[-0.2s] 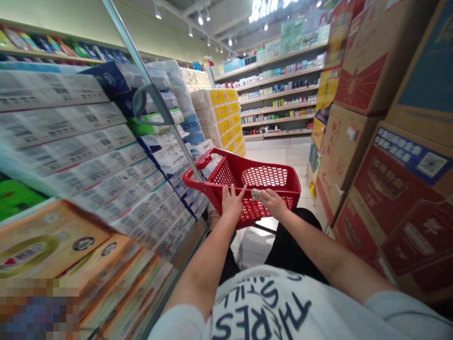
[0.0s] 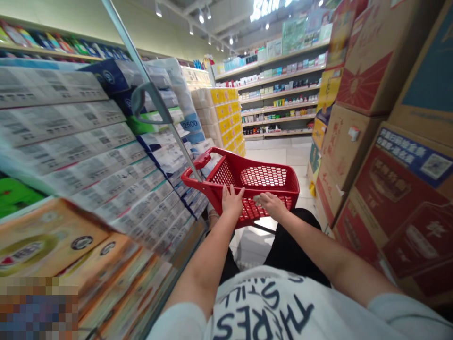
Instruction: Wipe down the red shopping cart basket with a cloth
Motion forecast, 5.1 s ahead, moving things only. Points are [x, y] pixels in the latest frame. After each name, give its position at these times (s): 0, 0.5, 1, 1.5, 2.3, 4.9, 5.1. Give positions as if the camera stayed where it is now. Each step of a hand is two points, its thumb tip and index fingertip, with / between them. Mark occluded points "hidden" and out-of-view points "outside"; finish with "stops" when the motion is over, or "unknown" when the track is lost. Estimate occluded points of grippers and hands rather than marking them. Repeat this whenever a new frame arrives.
small gray cloth: [258, 199] [257, 202] [251, 203] [250, 197] [253, 195] [266, 193] [264, 193]
right hand: [262, 203]/[257, 201] [259, 207]/[255, 205] [257, 210]/[255, 211] [258, 203]/[251, 197] [258, 195]/[250, 187] [264, 192]/[262, 190] [265, 192]/[262, 190]

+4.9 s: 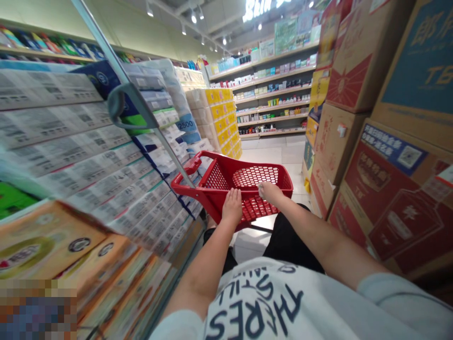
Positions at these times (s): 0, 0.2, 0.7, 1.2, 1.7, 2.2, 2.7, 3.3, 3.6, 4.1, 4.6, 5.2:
small gray cloth: [261, 191] [260, 190] [268, 189] [274, 188] [273, 189] [264, 200] [259, 200] [254, 203] [253, 201] [255, 203] [257, 201] [250, 203]
right hand: [260, 190]/[257, 188] [261, 190]/[258, 187] [268, 188]/[265, 185] [276, 187]/[273, 183] [276, 191]/[271, 184] [264, 202]/[260, 199] [260, 206]/[255, 204] [255, 207]/[249, 206] [254, 206]/[249, 205] [258, 206]/[253, 205] [258, 204]/[254, 203] [255, 207]/[250, 206]

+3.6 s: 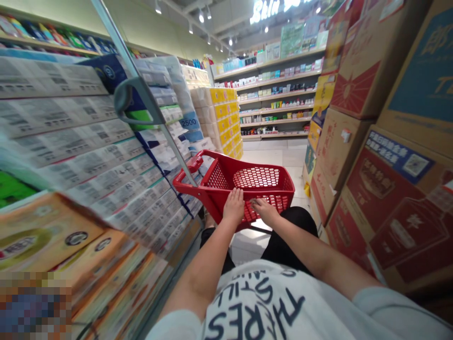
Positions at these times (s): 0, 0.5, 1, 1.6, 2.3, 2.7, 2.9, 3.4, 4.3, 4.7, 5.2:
red shopping cart: [238, 187] [238, 186] [238, 186] [238, 188] [239, 187] [239, 187] [238, 186] [239, 186] [242, 187] [247, 184] [244, 180]
small gray cloth: [253, 202] [256, 204] [257, 203] [250, 205] [258, 202] [256, 202] [250, 195] [252, 191] [268, 191] [268, 192] [255, 195]
left hand: [243, 202]/[241, 191] [244, 200]/[242, 191] [244, 200]/[242, 190] [243, 200]/[242, 190] [244, 200]/[242, 190] [243, 201]/[243, 190] [244, 201]/[243, 190] [244, 200]/[244, 190] [239, 197]/[238, 187] [239, 195]/[239, 185] [250, 198]/[252, 186]
right hand: [255, 208]/[250, 206] [258, 208]/[253, 207] [259, 206]/[254, 205] [255, 208]/[250, 207] [261, 205]/[257, 204] [255, 206]/[253, 205] [256, 200]/[250, 196] [256, 194]/[252, 191] [268, 192]/[265, 194] [268, 193]/[264, 191] [254, 193]/[249, 190]

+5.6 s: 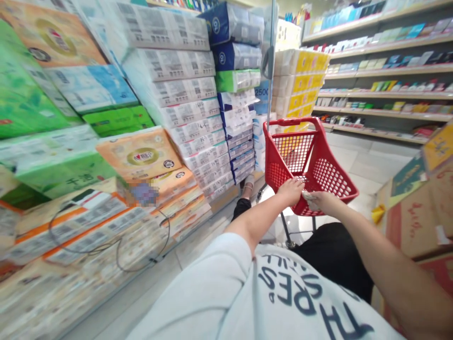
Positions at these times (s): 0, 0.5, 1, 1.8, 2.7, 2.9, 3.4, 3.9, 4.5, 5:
red shopping cart: [303, 167] [299, 166] [300, 170] [291, 164] [290, 165] [290, 164] [290, 164] [288, 165] [286, 166] [283, 165]
small gray cloth: [309, 197] [295, 197] [295, 196] [287, 201] [283, 203] [284, 203] [289, 196] [283, 199] [277, 200] [275, 203]
left hand: [300, 193]/[304, 184] [287, 191]/[290, 184] [289, 201]/[292, 194] [279, 198]/[283, 190] [279, 200]/[285, 191] [279, 199]/[285, 189] [277, 198]/[285, 188] [273, 195]/[280, 185] [266, 196]/[272, 184] [266, 200]/[274, 189]
right hand: [309, 200]/[304, 199] [299, 198]/[292, 191] [294, 194]/[295, 196] [292, 205]/[283, 200] [286, 206]/[280, 202] [287, 204]/[280, 203] [296, 200]/[291, 193] [289, 201]/[287, 198] [283, 201]/[280, 198] [278, 207]/[272, 202]

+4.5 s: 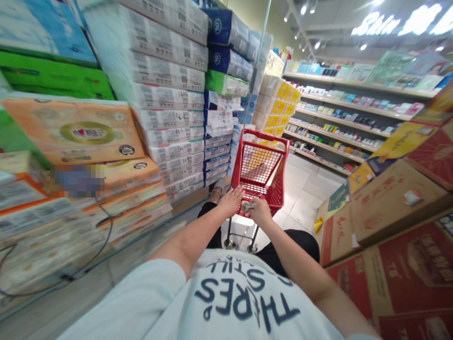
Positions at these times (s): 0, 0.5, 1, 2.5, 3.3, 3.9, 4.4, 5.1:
small gray cloth: [247, 207] [245, 210] [245, 211] [252, 210] [260, 214] [259, 204] stops
left hand: [236, 202]/[244, 191] [236, 206]/[246, 196] [233, 206]/[242, 196] [250, 205]/[248, 192] [249, 206]/[248, 192] [249, 206]/[248, 192] [248, 206]/[246, 193] [242, 203]/[251, 193]
right hand: [252, 208]/[250, 205] [247, 214]/[242, 209] [246, 215]/[241, 212] [256, 214]/[250, 209] [260, 213]/[255, 211] [263, 209]/[259, 207] [263, 211]/[259, 208] [266, 213]/[260, 208]

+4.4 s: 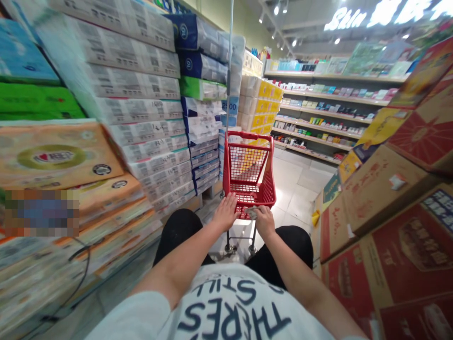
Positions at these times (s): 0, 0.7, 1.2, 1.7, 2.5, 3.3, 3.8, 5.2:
small gray cloth: [253, 212] [251, 210] [243, 216] [242, 220] [244, 215] [248, 213] [243, 211] [255, 210]
right hand: [256, 214]/[252, 212] [259, 216]/[253, 211] [250, 217]/[243, 212] [247, 219]/[240, 215] [251, 218]/[247, 208] [254, 217]/[249, 213] [250, 214]/[246, 204] [261, 213]/[258, 211]

